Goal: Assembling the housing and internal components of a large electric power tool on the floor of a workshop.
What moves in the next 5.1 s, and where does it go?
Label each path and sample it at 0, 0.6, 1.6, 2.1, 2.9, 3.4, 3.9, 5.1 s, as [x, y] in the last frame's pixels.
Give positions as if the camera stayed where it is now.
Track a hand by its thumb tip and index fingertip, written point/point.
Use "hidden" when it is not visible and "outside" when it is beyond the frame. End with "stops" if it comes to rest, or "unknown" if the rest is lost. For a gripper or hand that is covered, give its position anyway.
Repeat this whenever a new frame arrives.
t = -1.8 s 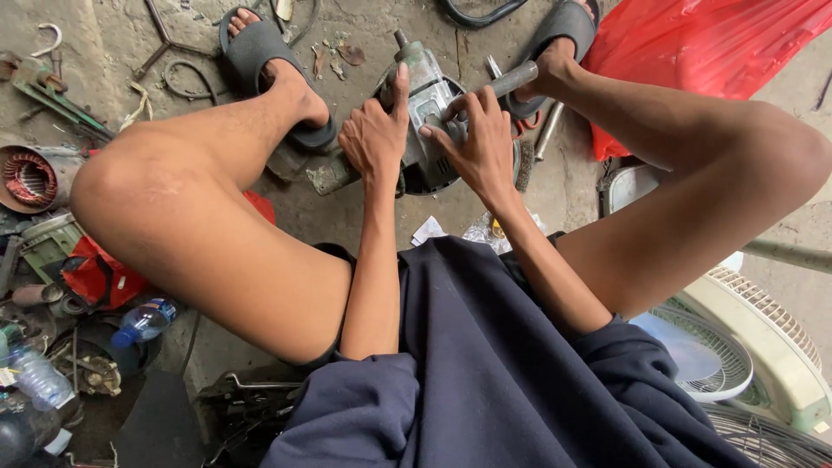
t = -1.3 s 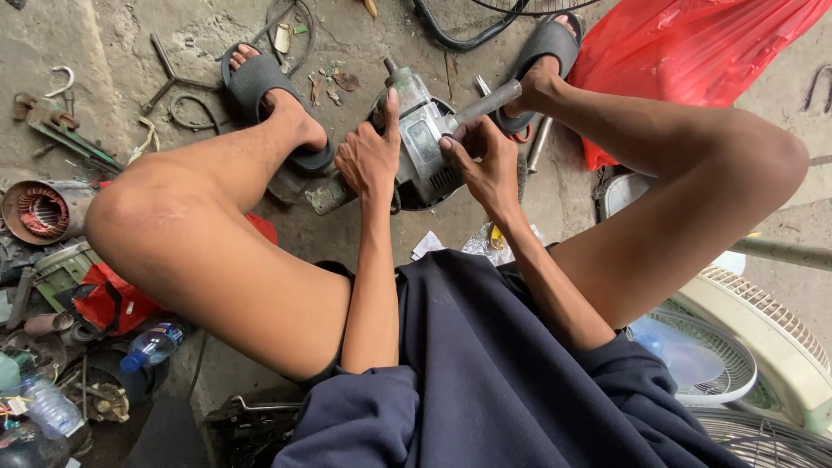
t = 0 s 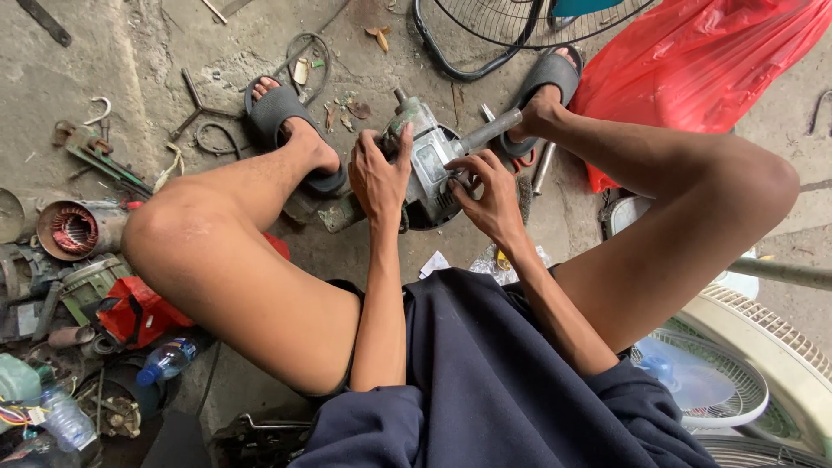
large green and gray electric drill: [426, 161] [428, 166] [430, 161] [434, 157] [430, 143] [422, 145] [417, 148] [421, 159]
left hand: [414, 129]/[382, 141] [415, 133]/[384, 141] [414, 128]/[384, 136] [449, 137]/[411, 134] [377, 122]/[378, 131] [351, 110]/[352, 118] [347, 110]/[349, 123] [433, 178]/[411, 189]
right hand: [452, 181]/[448, 164] [454, 187]/[464, 179] [452, 172]/[459, 169] [457, 156]/[462, 159] [492, 147]/[478, 113] [467, 148]/[464, 118] [464, 156]/[463, 130] [473, 167]/[470, 154]

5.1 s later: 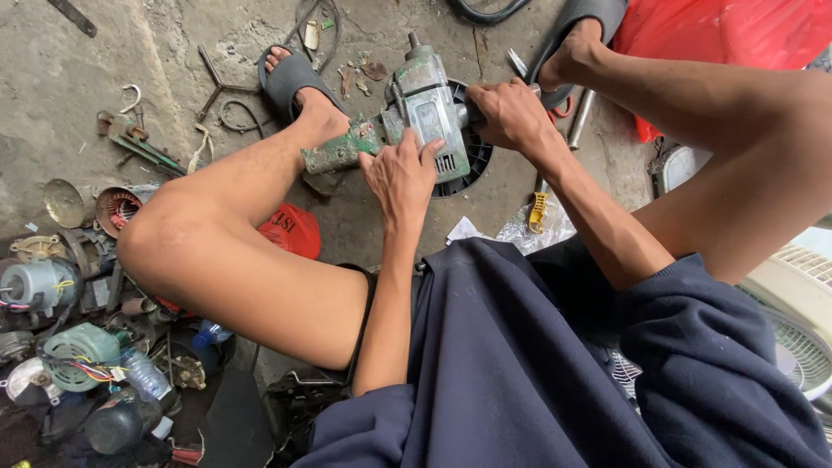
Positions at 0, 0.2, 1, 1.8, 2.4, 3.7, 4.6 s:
large green and gray electric drill: [425, 118] [426, 122] [426, 127] [423, 133] [422, 137] [420, 137] [421, 144]
left hand: [436, 138]/[413, 152] [441, 140]/[421, 146] [446, 121]/[428, 125] [444, 132]/[427, 122] [439, 125]/[420, 107] [424, 128]/[413, 132] [425, 115]/[404, 113]
right hand: [488, 122]/[483, 107] [491, 124]/[482, 103] [489, 129]/[480, 112] [485, 129]/[478, 119] [481, 134]/[473, 118] [470, 150]/[492, 139] [470, 152]/[488, 144]

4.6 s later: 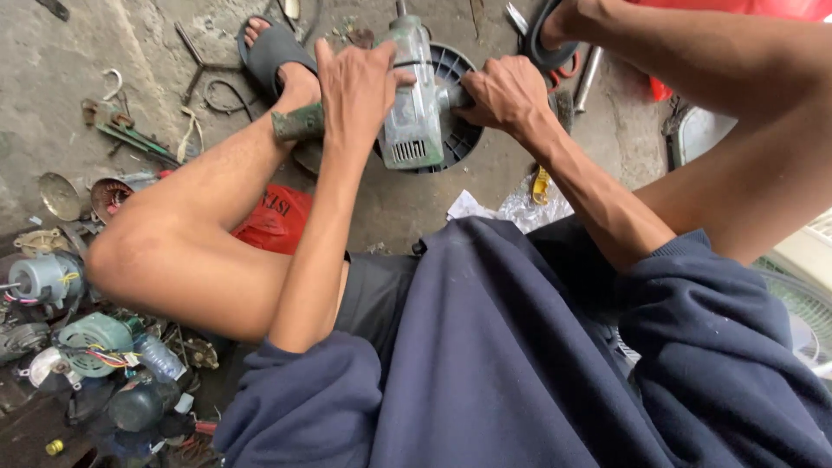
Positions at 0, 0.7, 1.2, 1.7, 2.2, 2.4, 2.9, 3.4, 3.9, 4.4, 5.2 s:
left hand: [409, 68]/[384, 67] [424, 113]/[406, 100] [430, 116]/[413, 103] [430, 104]/[409, 98] [422, 96]/[404, 96] [426, 122]/[409, 108] [419, 83]/[392, 79] [420, 70]/[397, 63] [396, 53]/[374, 55] [415, 59]/[381, 64] [409, 66]/[394, 72]

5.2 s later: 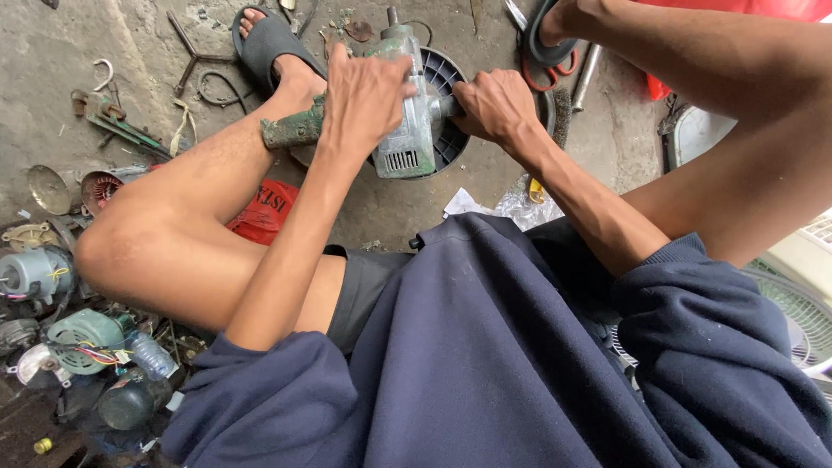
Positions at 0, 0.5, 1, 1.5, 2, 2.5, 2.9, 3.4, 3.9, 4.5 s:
left hand: [406, 76]/[392, 82] [412, 99]/[386, 79] [415, 102]/[391, 91] [423, 121]/[400, 110] [401, 118]/[389, 107] [431, 129]/[397, 113] [403, 110]/[393, 90] [427, 136]/[409, 125] [423, 145]/[404, 131] [418, 110]/[394, 104]

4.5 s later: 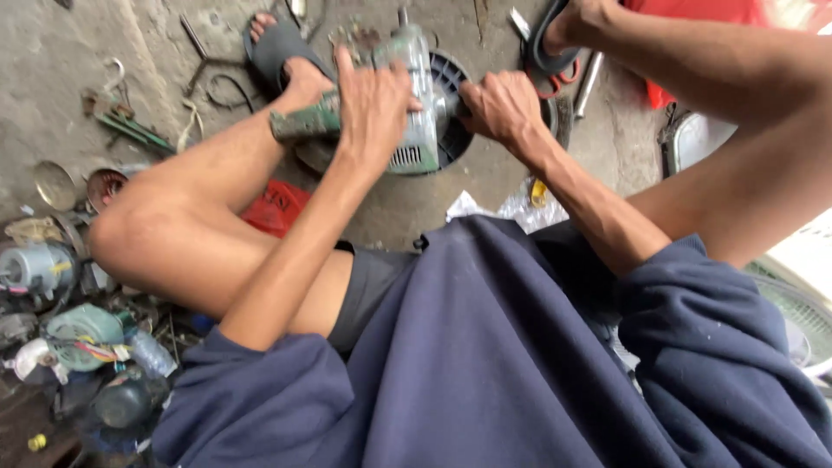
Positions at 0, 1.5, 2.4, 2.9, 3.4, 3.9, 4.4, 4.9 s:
large green and gray electric drill: [406, 104] [393, 81] [395, 91] [376, 82] [364, 70] [370, 66] [371, 67] [363, 70]
left hand: [414, 94]/[390, 87] [369, 43]/[368, 51] [364, 53]/[340, 102] [365, 56]/[322, 96] [380, 14]/[327, 24] [382, 11]/[331, 21] [384, 13]/[331, 16] [377, 23]/[329, 27]
right hand: [470, 109]/[483, 101] [439, 50]/[442, 38] [407, 101]/[423, 90] [396, 79]/[416, 86] [389, 94]/[411, 103] [395, 89]/[415, 98] [395, 82]/[416, 94] [382, 78]/[402, 89]

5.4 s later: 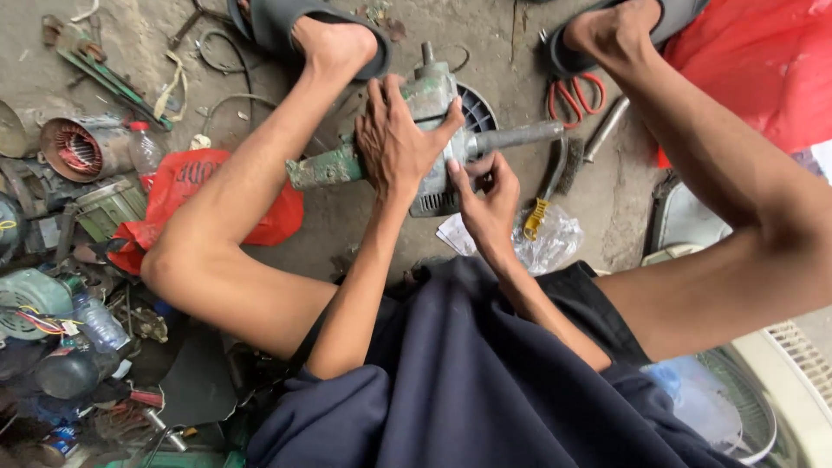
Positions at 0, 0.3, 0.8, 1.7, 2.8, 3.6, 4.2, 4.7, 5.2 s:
left hand: [462, 100]/[399, 84] [453, 105]/[394, 93] [458, 95]/[398, 82] [461, 99]/[397, 79] [416, 91]/[399, 91] [419, 89]/[394, 76] [444, 81]/[390, 72] [447, 87]/[393, 75] [448, 80]/[392, 82]
right hand: [452, 165]/[470, 181] [450, 165]/[469, 182] [451, 168]/[471, 185] [453, 163]/[471, 181] [452, 160]/[475, 175] [442, 124]/[467, 139] [448, 167]/[473, 185] [442, 144]/[465, 158] [438, 160]/[463, 174]

